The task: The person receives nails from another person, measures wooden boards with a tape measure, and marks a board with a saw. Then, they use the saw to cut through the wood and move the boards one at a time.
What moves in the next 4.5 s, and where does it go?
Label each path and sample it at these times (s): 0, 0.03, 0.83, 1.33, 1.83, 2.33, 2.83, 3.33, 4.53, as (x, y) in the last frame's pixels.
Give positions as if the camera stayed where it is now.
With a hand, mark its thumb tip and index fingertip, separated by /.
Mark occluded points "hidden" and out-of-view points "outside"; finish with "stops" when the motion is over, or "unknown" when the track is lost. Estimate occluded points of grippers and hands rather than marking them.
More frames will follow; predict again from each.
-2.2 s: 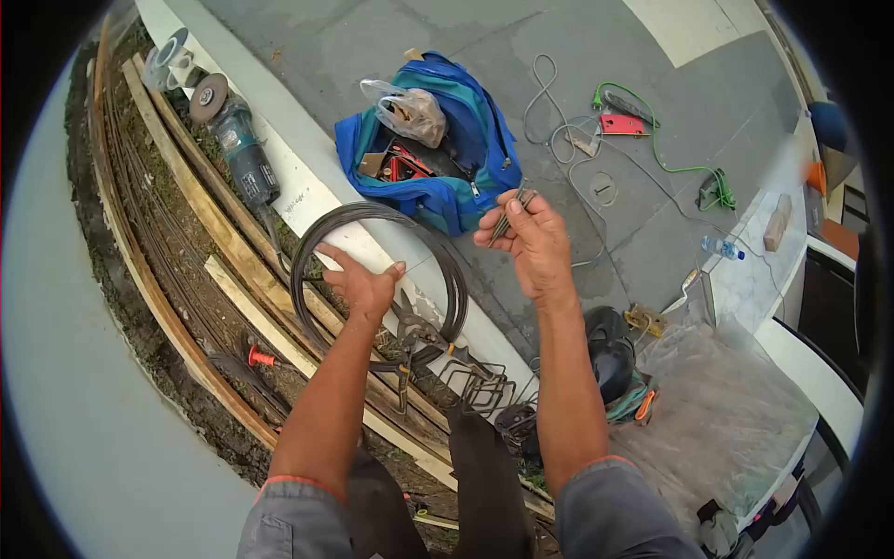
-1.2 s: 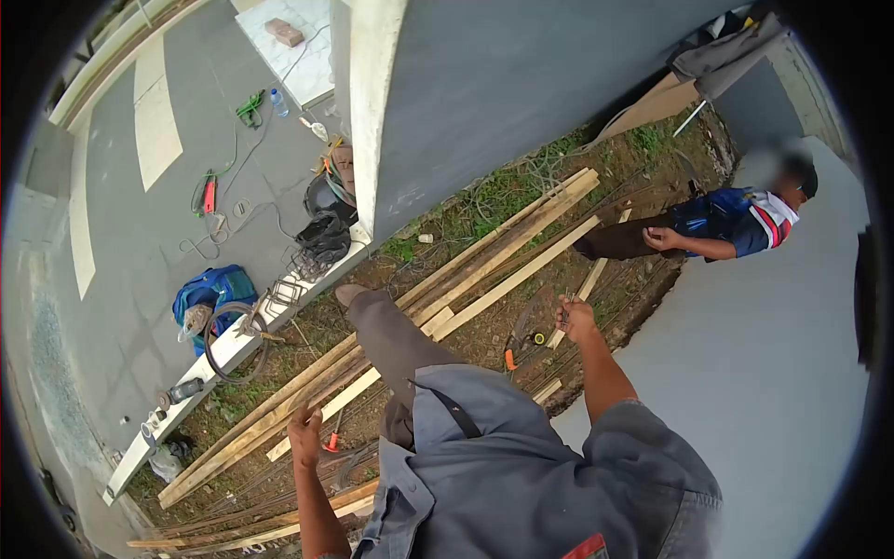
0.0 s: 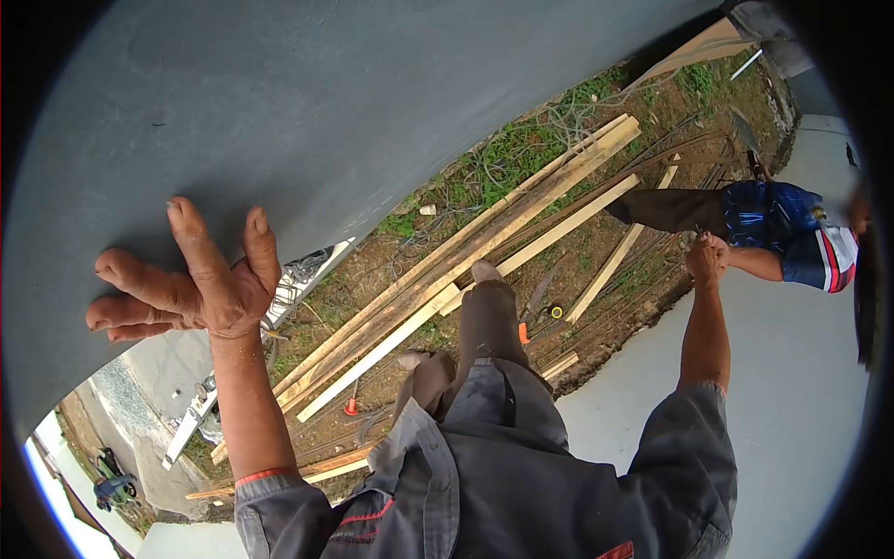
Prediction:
left hand: (253, 212)/(172, 190) (257, 211)/(176, 189) (339, 432)/(323, 414) (408, 493)/(400, 486) (482, 471)/(484, 463) (473, 480)/(473, 471) (409, 485)/(406, 477) (414, 493)/(413, 488) (421, 508)/(416, 493)
right hand: (693, 240)/(697, 238) (692, 244)/(704, 238) (542, 404)/(543, 399) (524, 376)/(527, 356) (533, 337)/(531, 319) (517, 333)/(515, 315) (540, 378)/(542, 360) (502, 415)/(500, 400) (479, 463)/(482, 459)

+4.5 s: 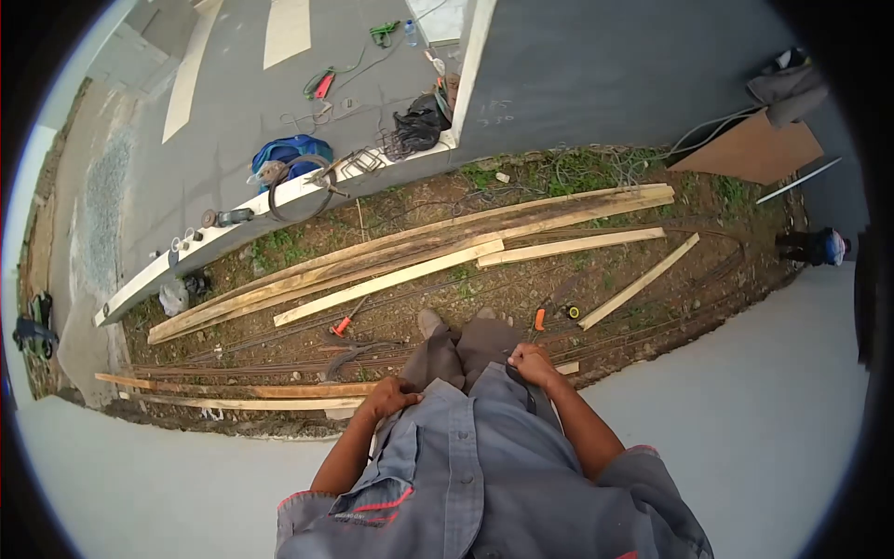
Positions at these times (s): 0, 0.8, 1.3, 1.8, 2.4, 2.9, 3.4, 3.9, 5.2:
short pale wooden board: (643, 282) (643, 282) (643, 282) (643, 282) (643, 282) (633, 282) (635, 283) (575, 275) (538, 275)
left hand: (422, 401)/(416, 389) (415, 382)/(407, 384) (618, 292)/(627, 275) (685, 284)/(704, 273) (489, 273)/(491, 265) (456, 248)/(456, 238) (440, 256)/(439, 247) (522, 282)/(517, 270) (473, 291)/(472, 280)
right hand: (510, 363)/(514, 360) (533, 403)/(532, 401) (535, 377)/(539, 369) (523, 386)/(531, 374) (541, 326)/(558, 315) (583, 317)/(592, 325) (586, 319)/(590, 324) (517, 295)/(512, 295) (564, 269)/(559, 266)

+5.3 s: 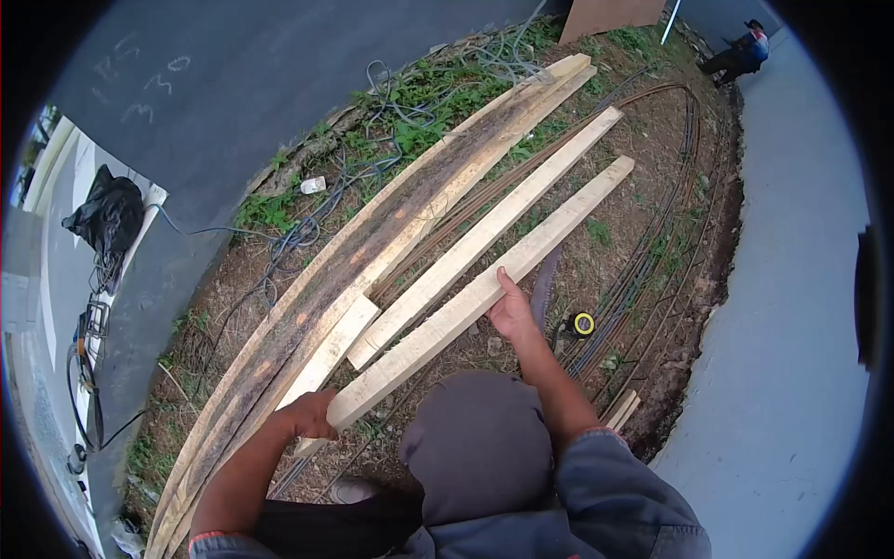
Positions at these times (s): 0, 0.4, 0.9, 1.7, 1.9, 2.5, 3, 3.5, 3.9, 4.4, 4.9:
pale wooden board with jagged end: (482, 233) (482, 233) (484, 235) (447, 263) (357, 305) (314, 408) (267, 413) (260, 412) (276, 399) (278, 392) (277, 389)
left hand: (338, 441)/(334, 406) (332, 451)/(325, 421) (324, 427)/(314, 411) (232, 429)/(216, 412) (288, 428)/(252, 370) (223, 512)/(210, 494) (250, 483)/(210, 456) (230, 463)/(210, 444) (242, 441)/(220, 414) (262, 389)/(255, 356) (271, 414)/(261, 386)
right hand: (500, 267)/(490, 267) (481, 293)/(476, 290) (461, 283)/(456, 252) (444, 299)/(417, 267) (358, 346)/(317, 321) (423, 337)/(398, 317) (302, 420)/(280, 391) (316, 372)/(312, 350) (490, 308)/(498, 319) (591, 326)/(593, 326) (572, 339)/(579, 307)

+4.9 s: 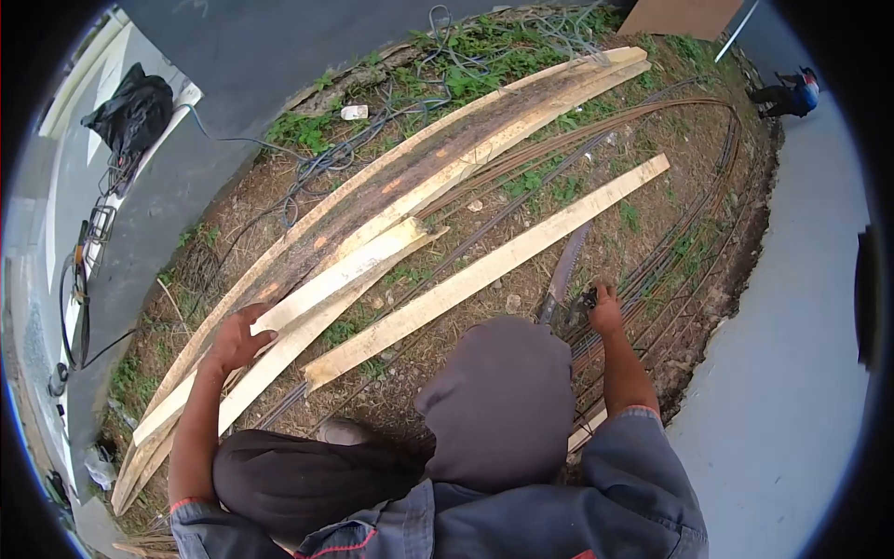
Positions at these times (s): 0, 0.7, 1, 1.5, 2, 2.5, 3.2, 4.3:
black and yellow tape measure: (591, 298) (325, 235) (278, 238) (295, 282) (369, 221) (350, 293) (434, 234) (452, 207)
left hand: (272, 337)/(265, 307) (303, 224)/(330, 222) (269, 255)/(277, 235) (287, 255)/(284, 264) (182, 299)/(175, 312) (186, 367)/(204, 363) (186, 385)/(189, 381) (220, 360)/(216, 355)
right hand: (587, 315)/(599, 285) (362, 269)/(290, 178) (285, 277)/(280, 194) (304, 295)/(275, 248) (421, 210)/(388, 175) (371, 310)/(360, 275) (458, 238)/(436, 211) (463, 217)/(446, 194)

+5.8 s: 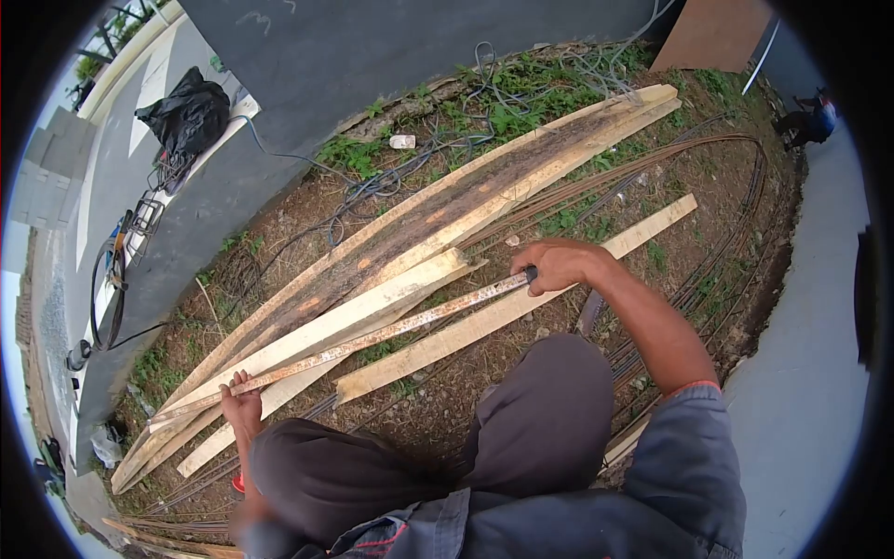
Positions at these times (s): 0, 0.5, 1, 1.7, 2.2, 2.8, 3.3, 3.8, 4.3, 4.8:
pale wooden board with jagged end: (314, 333) (314, 333) (336, 333) (330, 293) (241, 299) (224, 354) (206, 354) (265, 354) (264, 346) (283, 335)
black and yellow tape measure: (532, 275) (479, 310) (579, 308) (615, 386) stops
curved saw with orange handle: (590, 313) (590, 313) (590, 313) (590, 305) (626, 347) hidden hidden hidden (757, 426) (667, 391)
left hand: (218, 385)/(230, 377) (201, 369)/(212, 363) (428, 292)/(413, 250) (399, 272)/(384, 236) (346, 268)/(333, 209) (310, 315)/(321, 233) (346, 319)/(331, 246) (417, 302)/(411, 245) (445, 228)/(418, 249) (457, 250)/(429, 271)
right hand: (537, 294)/(518, 271) (477, 331)/(454, 287) (565, 318)/(585, 267) (557, 379)/(569, 374) (606, 426)/(622, 421) (659, 421)/(698, 370) (582, 325)/(596, 267) (525, 405)/(548, 352) (505, 394)/(526, 341) (506, 422)/(523, 371)

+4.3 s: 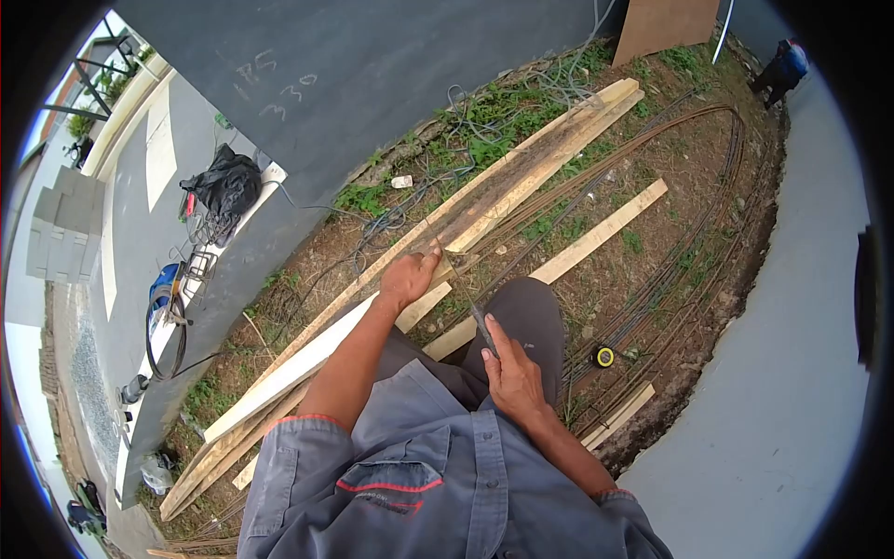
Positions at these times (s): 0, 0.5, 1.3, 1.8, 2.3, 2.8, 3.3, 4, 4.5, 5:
pale wooden board with jagged end: (321, 349) (333, 340) (326, 338) (330, 331) (330, 342) (325, 348) (324, 341) (326, 336) (321, 332) (318, 333)
curved saw with orange handle: (468, 298) (469, 298) (447, 293) (464, 322) (454, 310) (446, 299) (435, 286) (453, 324) (462, 313) (461, 311)
left hand: (438, 252)/(423, 269) (450, 265)/(434, 283) (428, 249)/(419, 265) (430, 242)/(420, 263) (428, 256)/(425, 264) (442, 298)/(435, 289) (432, 263)/(427, 272) (434, 253)/(427, 270) (438, 242)/(430, 253) (442, 287)/(423, 256)
right hand: (487, 355)/(494, 317) (492, 376)/(497, 338) (474, 374)/(481, 334) (488, 392)/(495, 355) (481, 389)/(487, 356) (475, 383)/(481, 348) (461, 365)/(467, 325) (480, 404)/(491, 366) (488, 397)/(499, 359) (480, 386)/(491, 345)

